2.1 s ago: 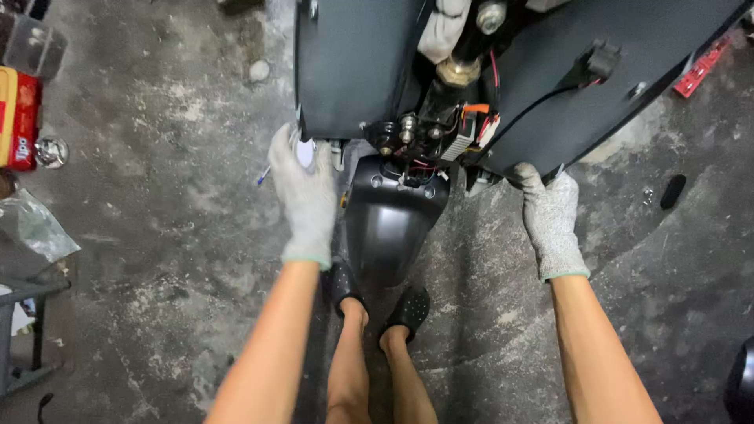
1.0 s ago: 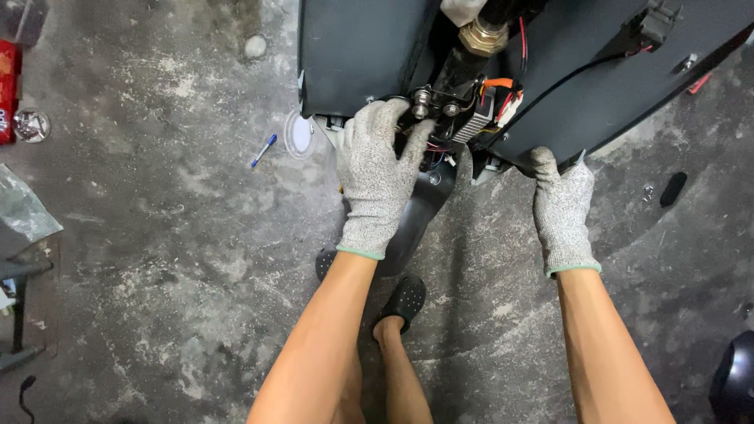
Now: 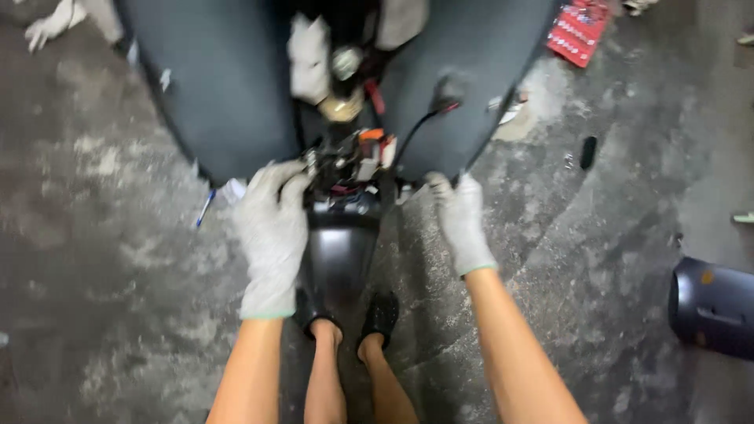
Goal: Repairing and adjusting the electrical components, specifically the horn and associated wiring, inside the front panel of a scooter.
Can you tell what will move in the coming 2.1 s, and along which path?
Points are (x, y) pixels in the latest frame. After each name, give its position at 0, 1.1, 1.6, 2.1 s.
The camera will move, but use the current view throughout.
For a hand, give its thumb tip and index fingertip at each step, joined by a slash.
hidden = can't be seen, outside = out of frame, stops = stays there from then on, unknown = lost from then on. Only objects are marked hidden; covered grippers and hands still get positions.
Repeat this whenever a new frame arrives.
right hand: (427, 172)/(436, 167) (475, 298)/(470, 287) unknown

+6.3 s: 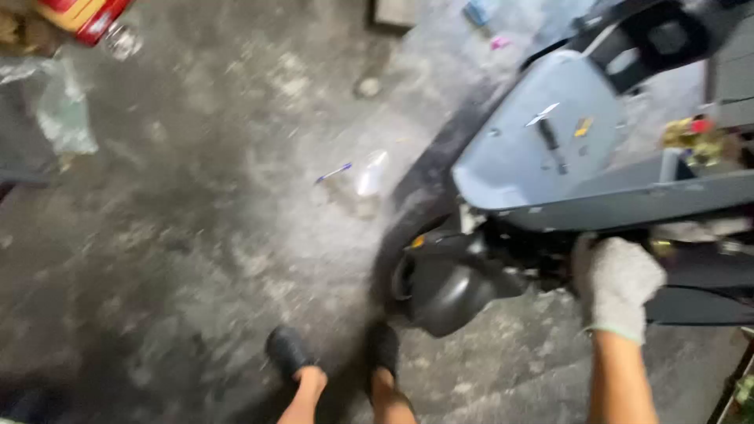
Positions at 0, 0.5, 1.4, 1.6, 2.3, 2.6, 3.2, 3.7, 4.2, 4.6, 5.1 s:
small brass-coloured hex key: hidden hidden hidden hidden (529, 270) (528, 271) (528, 274) (514, 250) (533, 261) (518, 267) (526, 268)
right hand: (595, 230)/(612, 266) (545, 303)/(518, 289) (512, 294)/(496, 287) (530, 299)/(521, 287) (555, 298)/(543, 309) (541, 287)/(522, 290) (540, 289)/(561, 324) (539, 262)/(555, 280) (571, 277)/(555, 271) (524, 278)/(511, 271) (534, 272)/(519, 273)

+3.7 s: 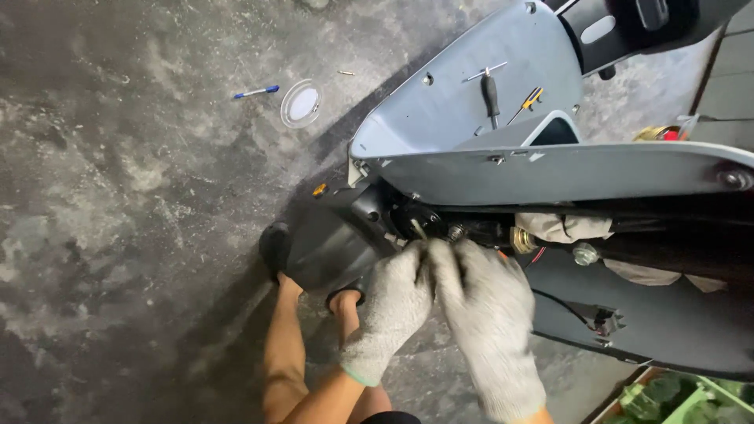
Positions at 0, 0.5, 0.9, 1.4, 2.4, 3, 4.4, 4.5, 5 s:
small brass-coloured hex key: (419, 231) (441, 245) (427, 249) (433, 252) (434, 263) (444, 250) (444, 227) (446, 232) (455, 253)
left hand: (436, 262)/(432, 262) (428, 248)/(443, 258) (425, 274)/(413, 273) (422, 273)/(418, 279) (441, 281)/(427, 268) (416, 276)/(411, 248) (439, 277)/(468, 268) (438, 272)/(475, 263) (434, 268)/(462, 252)
right hand: (439, 250)/(455, 271) (475, 270)/(465, 259) (431, 262)/(421, 251) (439, 258)/(423, 257) (447, 249)/(432, 245) (453, 246)/(443, 238) (467, 223)/(455, 212) (467, 220)/(457, 211) (472, 236)/(461, 212)

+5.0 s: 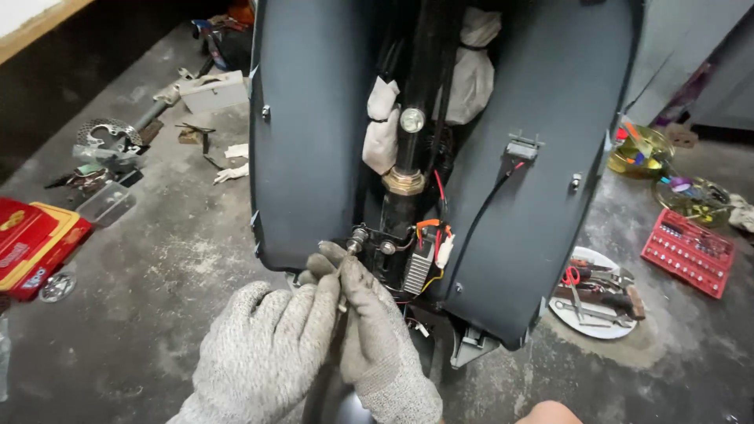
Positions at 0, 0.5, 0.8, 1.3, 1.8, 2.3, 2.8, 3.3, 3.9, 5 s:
round black horn: (336, 249) (336, 249) (336, 249) (336, 249) (336, 249) (330, 254) (324, 260) (318, 266) hidden hidden
silver bolt with washers: (357, 239) (357, 239) (357, 239) (357, 239) (331, 248) (321, 251) (312, 253) (315, 255) hidden hidden
small brass-coloured hex key: (344, 294) (337, 269) (337, 269) (335, 269) (310, 271) (281, 294) (271, 286) (251, 296) (299, 276) (311, 273)
left hand: (319, 327)/(329, 278) (319, 274)/(322, 308) (328, 336)/(339, 272) (334, 288)/(321, 275) (310, 283)/(303, 279) (296, 286)/(298, 264) (287, 284)/(277, 265) (257, 290)/(257, 277) (307, 273)/(299, 255) (320, 265)/(301, 257)
right hand: (352, 263)/(328, 250) (357, 269)/(334, 260) (352, 268)/(330, 263) (358, 283)/(355, 267) (339, 262)/(314, 224) (324, 257)/(304, 233) (309, 270)/(292, 241) (311, 268)/(299, 243) (320, 268)/(295, 211) (330, 258)/(314, 229)

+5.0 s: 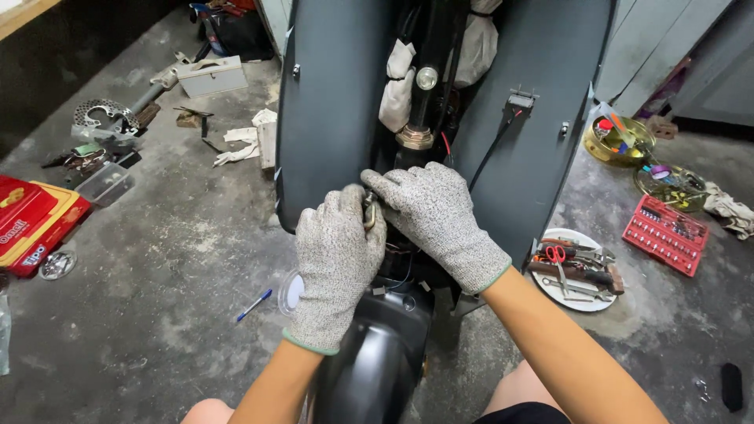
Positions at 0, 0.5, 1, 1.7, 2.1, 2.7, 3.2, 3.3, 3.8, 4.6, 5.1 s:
round black horn: hidden hidden hidden (375, 220) (351, 216) (319, 235) (309, 257) (317, 266) (339, 282) (360, 283) (352, 288)
silver bolt with washers: hidden hidden (371, 189) (364, 202) (343, 204) (295, 228) (282, 275) (292, 289) (327, 318) (353, 299) (351, 300)
small brass-coloured hex key: (370, 214) (357, 209) (348, 206) (336, 217) (307, 216) (267, 245) (271, 302) (279, 316) (309, 341) (324, 345) (327, 349)
left hand: (378, 207)/(361, 200) (369, 195)/(353, 215) (361, 191)/(354, 209) (351, 201)/(349, 212) (326, 203)/(338, 221) (286, 229)/(305, 235) (287, 284)/(305, 291) (296, 297)/(311, 305) (337, 324)/(331, 323) (355, 323)/(336, 302) (360, 317)/(340, 300)
right hand: (382, 204)/(369, 177) (375, 205)/(365, 175) (373, 201)/(368, 173) (376, 209)/(368, 188) (358, 214)/(346, 190) (311, 235)/(289, 205) (299, 306)/(288, 257) (304, 321)/(296, 270) (334, 336)/(334, 298) (360, 308)/(363, 274) (370, 317)/(353, 280)

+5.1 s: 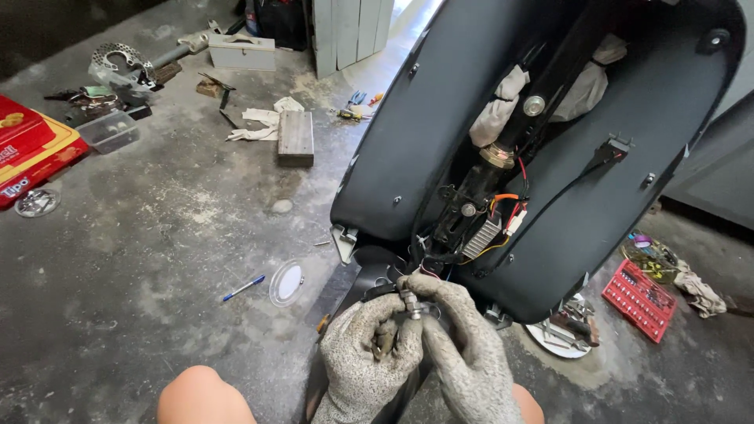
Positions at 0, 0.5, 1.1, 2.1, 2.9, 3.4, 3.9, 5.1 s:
round black horn: (386, 294) (396, 301) (403, 291) (440, 279) (537, 294) (601, 304) (544, 245) (417, 232)
silver bolt with washers: (412, 304) (431, 323) (430, 292) (484, 260) (595, 294) (677, 319) (631, 251) (433, 233)
small brass-coloured hex key: (382, 345) (385, 345) (390, 346) (358, 323) (369, 327) (409, 351) (405, 308) (394, 267)
left hand: (418, 321)/(402, 301) (437, 340)/(413, 321) (431, 318)/(416, 295) (385, 306)/(385, 286) (391, 312)/(395, 302) (426, 337)/(434, 327) (431, 291)/(424, 255) (424, 250)/(413, 233)
right hand: (428, 324)/(416, 285) (443, 331)/(439, 305) (437, 307)/(442, 276) (490, 275)/(480, 251) unknown

